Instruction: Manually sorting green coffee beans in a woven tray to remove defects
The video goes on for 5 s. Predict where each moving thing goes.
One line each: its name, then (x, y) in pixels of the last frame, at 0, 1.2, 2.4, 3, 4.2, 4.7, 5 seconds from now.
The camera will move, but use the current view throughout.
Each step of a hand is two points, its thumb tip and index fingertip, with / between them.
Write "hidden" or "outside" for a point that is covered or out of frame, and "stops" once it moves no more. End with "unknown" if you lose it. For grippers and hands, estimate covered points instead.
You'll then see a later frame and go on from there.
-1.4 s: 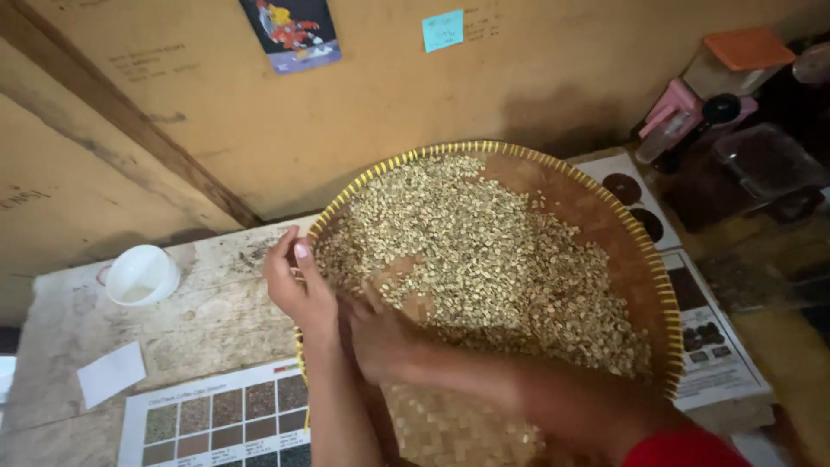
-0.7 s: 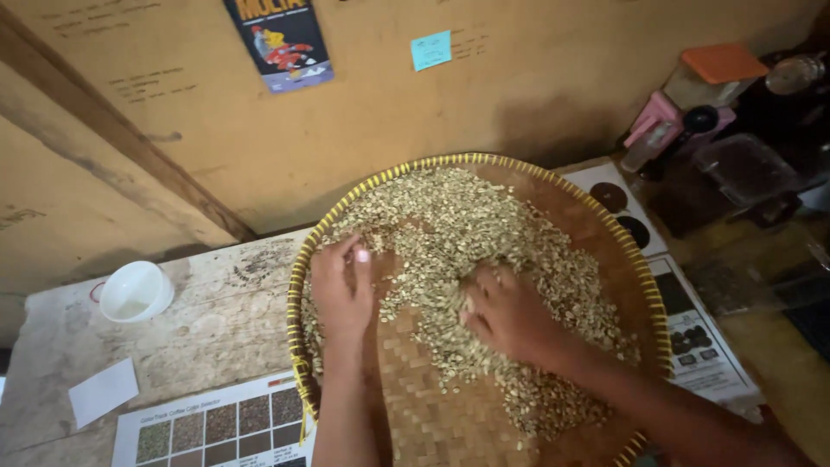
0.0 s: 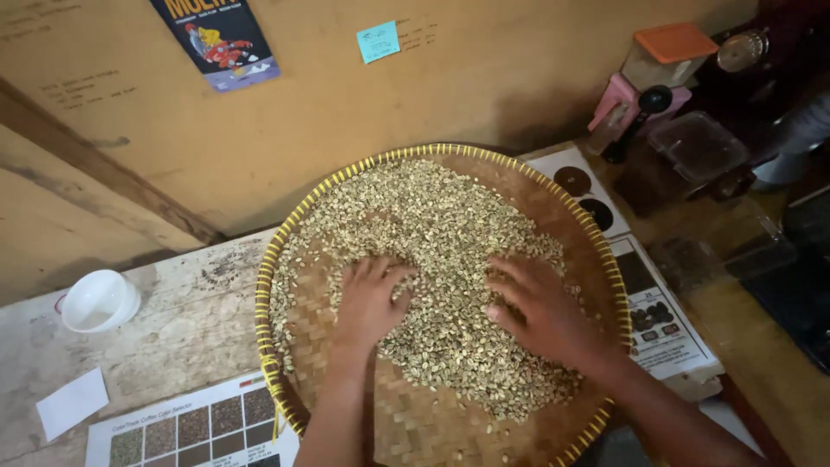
left hand: (408, 292)/(414, 272) (394, 266)/(389, 250) (393, 265)/(386, 246) stops
right hand: (488, 307)/(484, 284) (457, 342)/(464, 345) (521, 406)/(498, 401) (502, 398)/(508, 406) (459, 332)/(446, 329) (451, 329)/(441, 324) (449, 331)/(439, 328)

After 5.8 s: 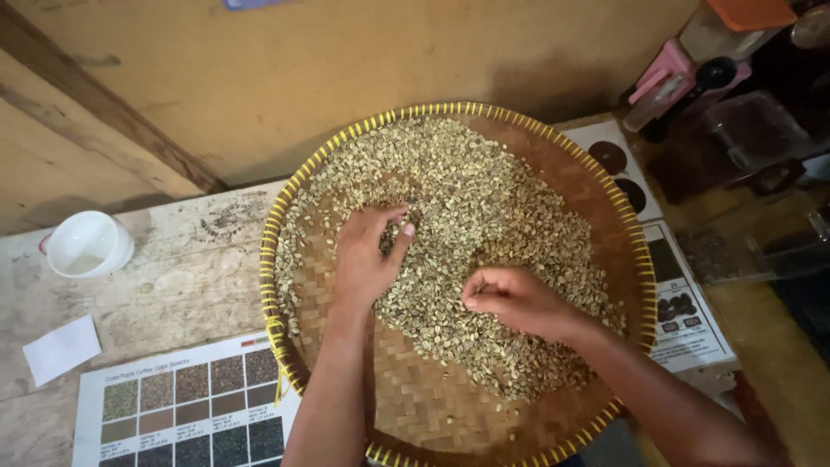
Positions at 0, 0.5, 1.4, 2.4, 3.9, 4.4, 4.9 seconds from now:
pile of green coffee beans: (459, 249) (459, 249) (463, 244) (462, 243) (477, 240) (477, 239) (483, 245)
left hand: (411, 228)/(407, 211) (411, 230)/(410, 209) (395, 223)/(394, 207) (338, 208)/(331, 194) (308, 211)/(308, 196) (279, 209)/(278, 195) (268, 211)/(269, 195)
right hand: (471, 297)/(466, 302) (562, 336)/(559, 340) (479, 405)/(452, 378) (390, 251)/(383, 221) (302, 225)/(307, 183) (362, 353)/(340, 327) (357, 392)/(322, 349)

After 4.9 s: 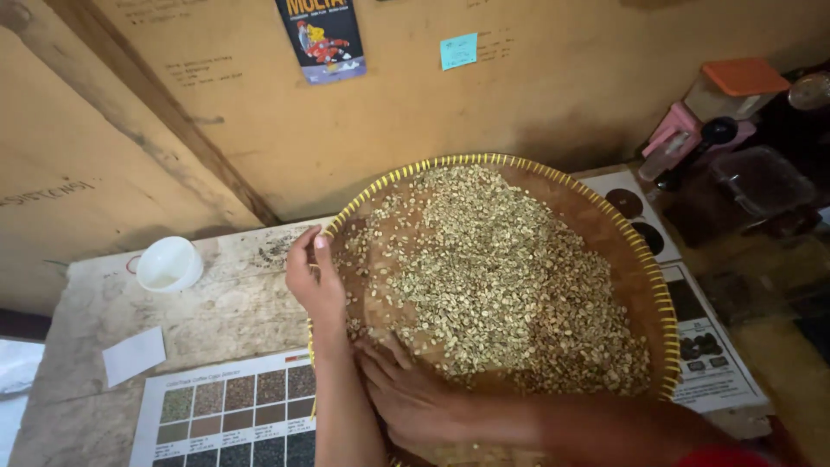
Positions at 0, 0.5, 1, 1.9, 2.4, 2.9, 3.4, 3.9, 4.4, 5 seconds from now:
pile of green coffee beans: (503, 279) (508, 278) (502, 276) (489, 273) (489, 271) (489, 278) (483, 275) stops
left hand: (317, 239)/(318, 226) (335, 238)/(333, 228) (350, 235)/(346, 224) (540, 324)/(539, 299) (538, 312)/(539, 284) (465, 277)/(469, 260) (466, 278)/(473, 266) (453, 266)/(459, 251) (432, 252)/(426, 230) (424, 251)/(415, 232)
right hand: (382, 410)/(352, 367) (381, 279)/(381, 247) (379, 397)/(371, 365) (572, 262)/(558, 244) (571, 263)/(565, 252) (552, 278)/(554, 255) (516, 381)/(498, 363) (548, 426)/(519, 419) (534, 374)/(524, 361) (478, 370)/(468, 370)

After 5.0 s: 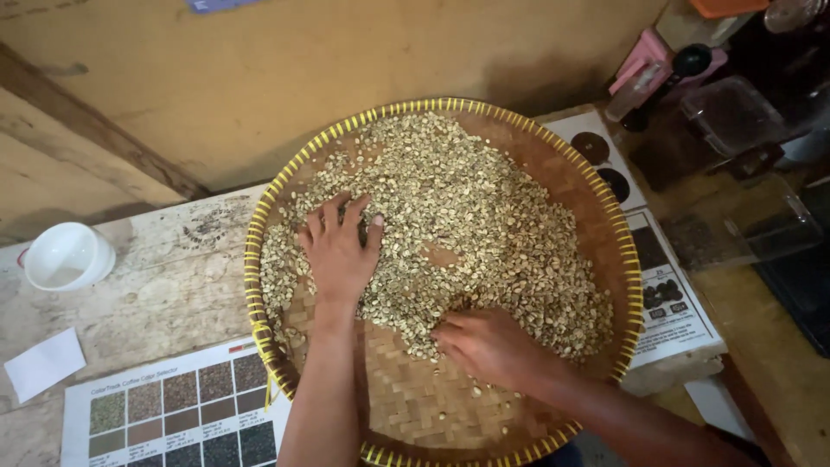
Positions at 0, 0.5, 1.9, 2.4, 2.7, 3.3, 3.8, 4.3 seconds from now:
right hand: (445, 341)/(434, 342) (440, 341)/(437, 332) (427, 301)/(426, 298) (421, 302)/(416, 301) (424, 290)/(419, 294) (425, 336)/(423, 344) (418, 345)/(400, 353) (416, 360)/(415, 359)

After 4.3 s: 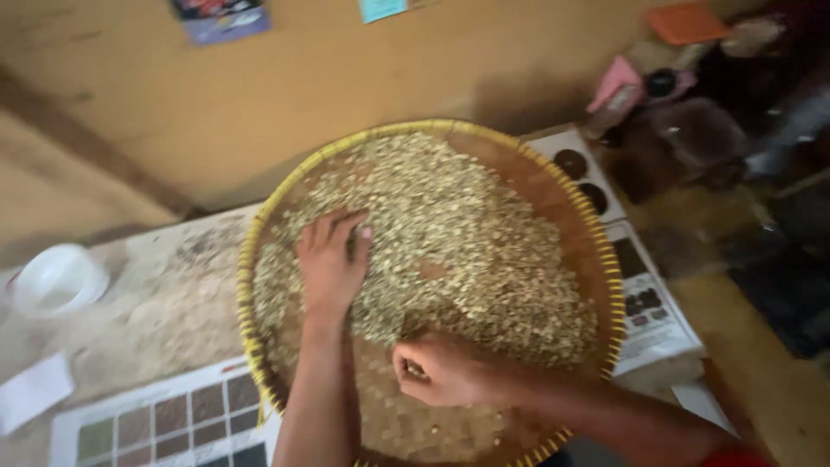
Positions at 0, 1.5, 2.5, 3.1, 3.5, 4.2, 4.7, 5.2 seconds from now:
pile of green coffee beans: (431, 253) (428, 262) (430, 272) (431, 282) (431, 274) (437, 287) (433, 284) (430, 281)
left hand: (365, 231)/(366, 217) (356, 234)/(333, 215) (338, 224)/(335, 209) (353, 228)/(351, 206) (458, 265)/(462, 242) (416, 270)/(421, 255) (352, 230)/(351, 218) (353, 228)/(352, 214)
right hand: (409, 373)/(408, 372) (471, 271)/(460, 252) (367, 228)/(358, 193) (486, 283)/(471, 265) (471, 348)/(455, 319) (490, 295)/(479, 278) (403, 238)/(404, 237) (421, 215)/(422, 215)

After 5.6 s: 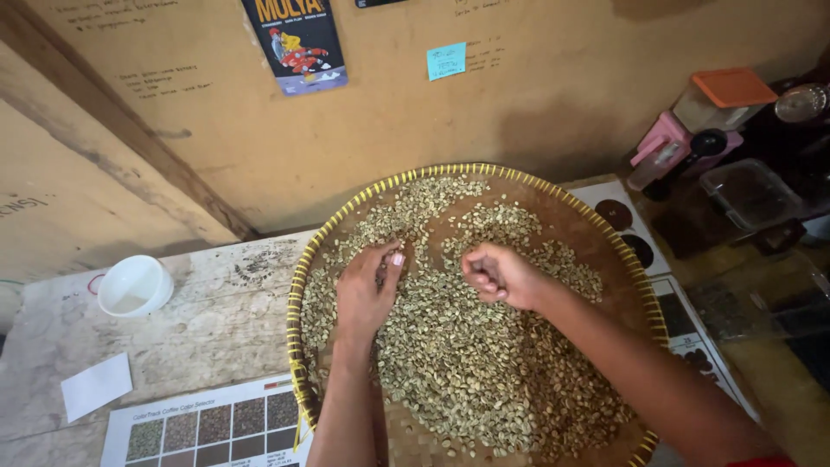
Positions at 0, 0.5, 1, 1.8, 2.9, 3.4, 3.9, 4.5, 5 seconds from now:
pile of green coffee beans: (464, 318) (466, 320) (467, 319) (465, 320) (465, 320) (481, 317) (483, 304) (472, 307) (480, 313)
left hand: (399, 259)/(399, 247) (400, 261)/(400, 249) (400, 260)/(400, 248) (400, 258)/(401, 246) (384, 261)/(386, 246) (381, 261)/(382, 248) (371, 257)/(372, 242) (385, 263)/(368, 241) (523, 331)/(526, 304)
right hand: (472, 259)/(468, 269) (467, 285)/(456, 283) (468, 288)/(459, 286) (484, 254)/(481, 265) (740, 275)/(728, 264) (485, 412)/(449, 400) (395, 458)/(379, 432) (481, 318)/(469, 298) (560, 284)/(549, 274)

